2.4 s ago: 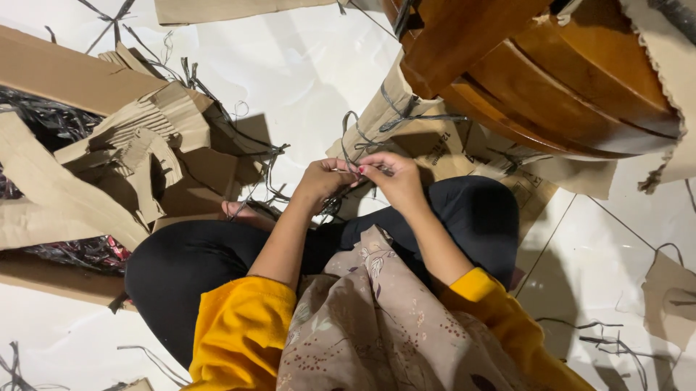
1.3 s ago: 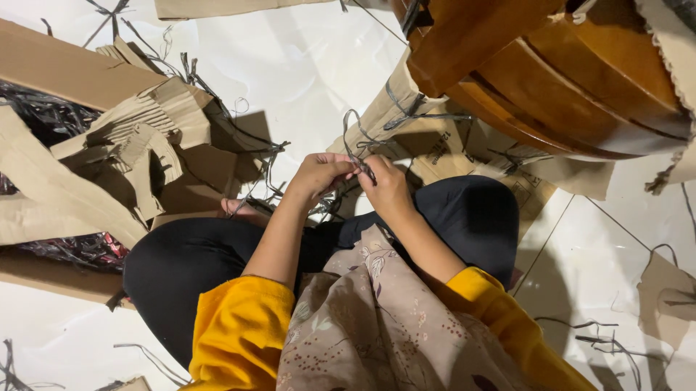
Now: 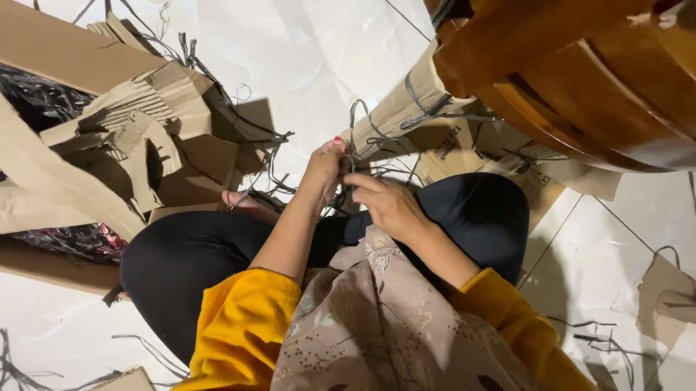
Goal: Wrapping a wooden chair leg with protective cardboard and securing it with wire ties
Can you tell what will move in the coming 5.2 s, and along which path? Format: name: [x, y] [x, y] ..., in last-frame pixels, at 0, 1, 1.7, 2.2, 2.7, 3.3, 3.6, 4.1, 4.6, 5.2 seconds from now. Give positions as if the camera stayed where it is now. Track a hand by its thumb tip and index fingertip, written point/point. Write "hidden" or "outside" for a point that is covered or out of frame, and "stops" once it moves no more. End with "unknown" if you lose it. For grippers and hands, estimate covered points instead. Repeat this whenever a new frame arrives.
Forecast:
black plastic tie: [351, 165] [367, 157] [373, 158] [374, 167] [370, 161] [368, 158] stops
left hand: [339, 144]/[348, 150] [367, 159]/[366, 160] [365, 156]/[364, 153] [374, 161]/[368, 155] [372, 163]/[366, 154] [364, 158]/[364, 156] [364, 159]/[362, 162] [365, 160]/[361, 163] [360, 162]/[366, 152] [357, 159]/[357, 154]
right hand: [358, 194]/[354, 203] [383, 167]/[382, 170] [385, 174]/[382, 185] [370, 188]/[367, 198] [375, 163]/[378, 156] [373, 164]/[376, 155] [375, 163]/[373, 154] [372, 155]/[374, 152] [373, 159]/[379, 151] [373, 163]/[374, 157]

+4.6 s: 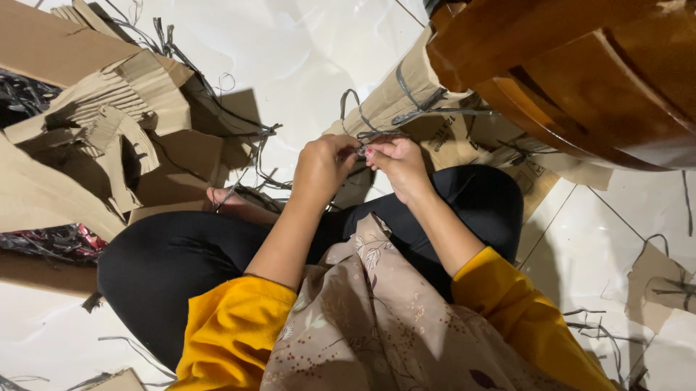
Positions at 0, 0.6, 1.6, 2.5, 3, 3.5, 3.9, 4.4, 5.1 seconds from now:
wooden chair with cardboard-covered seat: [571, 71] [571, 71] [571, 71] outside outside outside outside outside outside
black plastic tie: [362, 150] [358, 149] [362, 143] [357, 141] [358, 143] [362, 148] [363, 161] [363, 166] [358, 159]
left hand: [353, 158]/[358, 147] [349, 154]/[349, 149] [337, 142]/[338, 141] [348, 157]/[351, 126] [373, 158]/[364, 107] [378, 165]/[366, 109] [377, 176]/[368, 127] stops
right hand: [367, 153]/[372, 144] [366, 158]/[367, 151] [395, 142]/[397, 137] [433, 209]/[420, 209] unknown

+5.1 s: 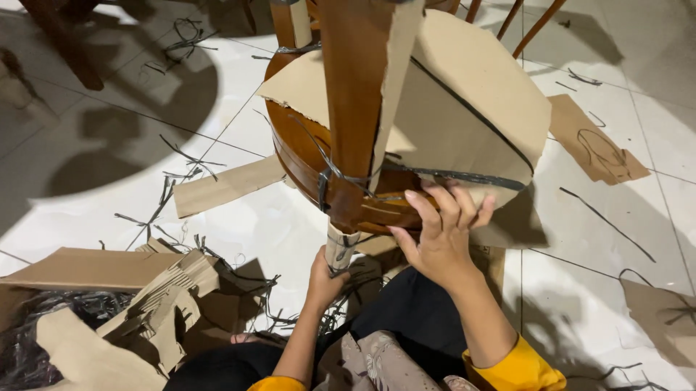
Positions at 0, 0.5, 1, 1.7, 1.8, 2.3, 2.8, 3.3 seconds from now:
wooden chair with cardboard-covered seat: [402, 125] [393, 99] [401, 128] [367, 142] [359, 140] [308, 134] [273, 131] [257, 128]
black plastic tie: [337, 269] [320, 258] hidden hidden hidden hidden hidden hidden
left hand: [351, 274]/[340, 248] [325, 264]/[320, 242] [327, 274]/[326, 253] [334, 264]/[315, 243] [334, 255]/[314, 232] [272, 241]/[262, 224] [236, 241]/[217, 227] [215, 235]/[184, 220]
right hand: [395, 228]/[405, 195] [375, 191]/[369, 150] [362, 244]/[368, 212] [451, 224]/[463, 198] [445, 225]/[450, 200] [386, 215]/[403, 190] [364, 210]/[363, 206] [329, 188]/[329, 149]

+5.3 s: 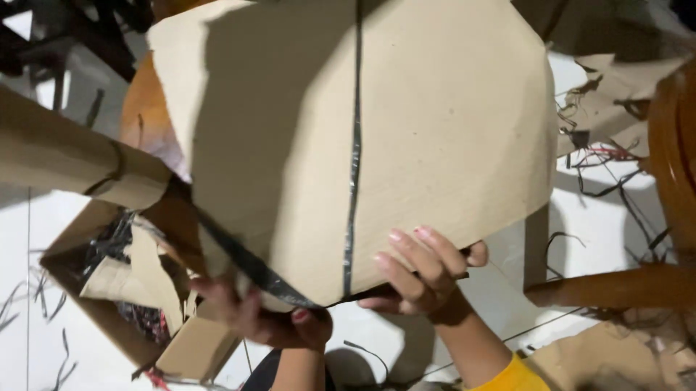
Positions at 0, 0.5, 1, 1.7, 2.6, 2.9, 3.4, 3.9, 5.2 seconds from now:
wooden chair with cardboard-covered seat: [337, 152] [364, 123] [363, 133] [375, 93] [381, 66] [375, 62] [333, 37] stops
wooden chair with bare round seat: [669, 185] [669, 185] [669, 185] [669, 185] [669, 185] [669, 185] [669, 185] outside outside
left hand: [296, 314]/[237, 293] [398, 249]/[384, 234] [421, 236]/[423, 231] [437, 140]/[436, 122] [441, 110]/[471, 98] [437, 108]/[468, 98] [589, 161]/[629, 137] [653, 218]/[635, 212] [558, 248]/[587, 263]
right hand: [360, 305]/[383, 258] [426, 240]/[428, 206] [431, 203]/[425, 169] [464, 121]/[456, 91] [474, 92]/[461, 76] [468, 85]/[460, 67] outside outside [666, 346]/outside

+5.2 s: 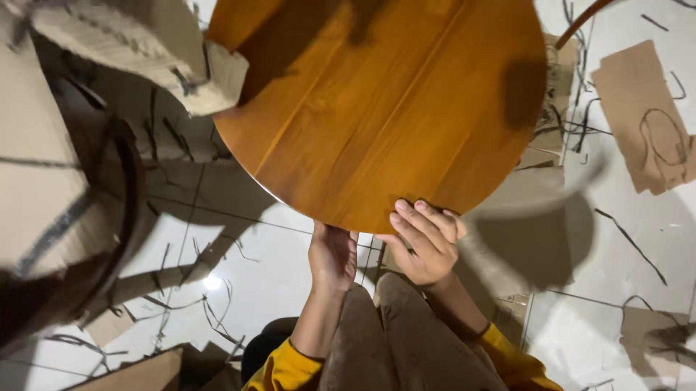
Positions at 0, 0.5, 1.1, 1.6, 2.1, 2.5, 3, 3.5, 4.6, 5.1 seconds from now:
wooden chair with bare round seat: [381, 98] [375, 141] [307, 238] [296, 329] [290, 310] [292, 303] [312, 292] [320, 321] outside outside
left hand: [307, 211]/[334, 192] [336, 264]/[349, 244] [308, 361]/[316, 333] outside outside/[274, 388] [325, 389]/[322, 375] [340, 378]/[324, 358] outside/[308, 374] outside/[375, 379] unknown
right hand: [377, 234]/[390, 218] [402, 300]/[413, 290] outside outside outside outside/[364, 374] [343, 340]/[352, 338] [309, 362]/[325, 353] outside outside

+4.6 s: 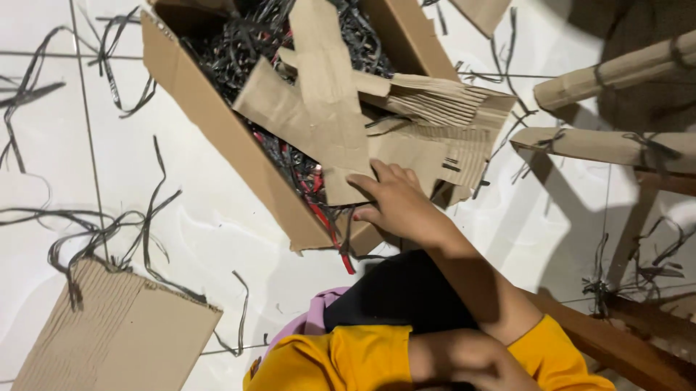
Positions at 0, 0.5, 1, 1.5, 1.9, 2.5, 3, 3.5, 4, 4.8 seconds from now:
long cardboard strip: [332, 103] [356, 136] [440, 189] [421, 273] [375, 326] [365, 315] outside outside outside [576, 333]
bunch of black plastic ties: hidden hidden hidden hidden hidden [363, 168] [575, 302] outside outside [514, 355]
right hand: [359, 195]/[355, 185] [395, 226]/[393, 210] [635, 311]/[597, 285] [442, 287]/[428, 272] [334, 198]/[305, 184] [427, 180]/[414, 176] [580, 337]/[585, 318] outside outside [557, 333]/[561, 333]

